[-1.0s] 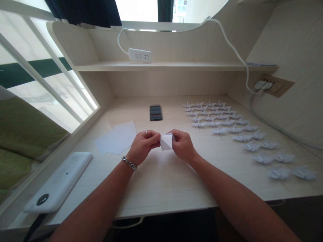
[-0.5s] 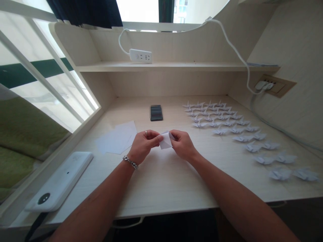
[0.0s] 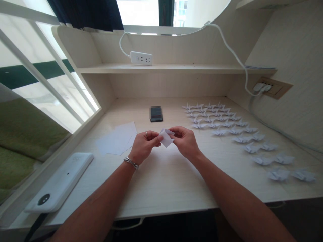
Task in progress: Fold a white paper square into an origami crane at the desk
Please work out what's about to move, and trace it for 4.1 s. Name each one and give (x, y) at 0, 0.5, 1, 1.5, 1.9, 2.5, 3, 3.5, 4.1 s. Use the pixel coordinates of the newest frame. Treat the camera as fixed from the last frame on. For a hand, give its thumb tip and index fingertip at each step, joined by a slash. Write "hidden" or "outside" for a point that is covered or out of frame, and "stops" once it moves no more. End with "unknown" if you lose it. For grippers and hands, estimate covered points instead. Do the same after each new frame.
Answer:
folded white paper square: (166, 138) (164, 132) (164, 136) (163, 136) (164, 137) (163, 140) (164, 138) (164, 140) (165, 137)
left hand: (164, 137)/(162, 138) (162, 134)/(160, 136) (165, 139)/(162, 132) (166, 139)/(163, 129) (165, 137)/(163, 131) (164, 137)/(161, 131) (164, 137)/(161, 134) (164, 137)/(162, 134) (168, 140)/(164, 136)

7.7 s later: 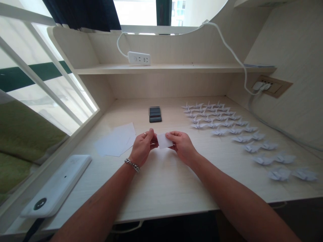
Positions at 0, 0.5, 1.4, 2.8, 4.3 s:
folded white paper square: (164, 141) (165, 145) (160, 138) (160, 135) (166, 133)
left hand: (155, 129)/(158, 138) (166, 141)/(162, 146) (163, 138)/(160, 143) (163, 135)/(161, 141) (157, 133)/(155, 133)

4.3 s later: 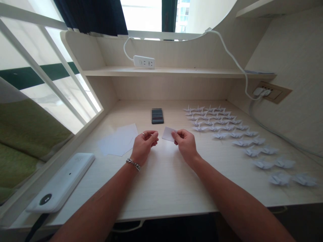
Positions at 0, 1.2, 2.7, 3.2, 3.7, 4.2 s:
folded white paper square: (169, 134) (164, 144) (165, 145) (164, 148) stops
left hand: (160, 134)/(157, 133) (162, 135)/(160, 136) (165, 141)/(163, 141) (166, 145)/(164, 143) (164, 144)/(162, 142) (162, 144)/(162, 142)
right hand: (172, 131)/(174, 137) (164, 140)/(167, 144) (165, 141)/(166, 142) (164, 145)/(164, 144) (164, 144)/(164, 142) (165, 145)/(164, 141)

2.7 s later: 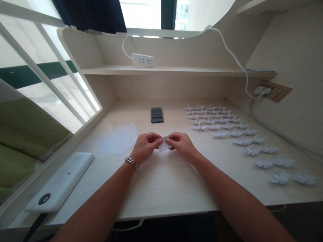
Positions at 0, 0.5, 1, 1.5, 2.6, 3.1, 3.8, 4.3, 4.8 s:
left hand: (164, 140)/(162, 140) (165, 145)/(163, 142) (163, 144)/(162, 141) (161, 143)/(161, 141) (160, 138)/(162, 136) (160, 136)/(160, 134) (162, 139)/(159, 134) (162, 138)/(159, 134) (164, 140)/(161, 136)

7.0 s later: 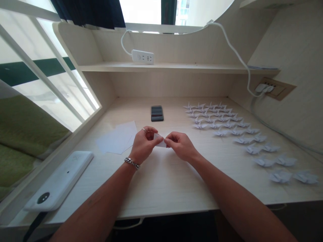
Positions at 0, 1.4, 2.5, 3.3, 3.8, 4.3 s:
folded white paper square: (160, 141) (164, 147) (167, 148) (170, 140) (164, 146) (159, 142)
left hand: (164, 138)/(157, 133) (165, 139)/(163, 142) (163, 144)/(164, 148) (162, 140)/(161, 142) (166, 139)/(163, 142) (161, 134)/(158, 137)
right hand: (165, 140)/(166, 145) (166, 141)/(167, 145) (167, 140)/(168, 143) (172, 133)/(173, 137) (167, 142)/(166, 145) (167, 142)/(167, 144)

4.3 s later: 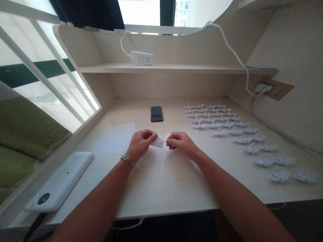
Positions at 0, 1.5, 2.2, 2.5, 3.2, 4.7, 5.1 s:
left hand: (160, 135)/(158, 138) (166, 140)/(164, 140) (166, 140)/(164, 138) (165, 141)/(163, 139) (164, 140)/(163, 141) (165, 142)/(165, 142) (166, 143)/(167, 144)
right hand: (167, 142)/(166, 144) (165, 142)/(167, 142) (165, 140)/(165, 139) (166, 140)/(165, 137) (167, 139)/(167, 136) (169, 137)/(167, 137) (166, 140)/(165, 140)

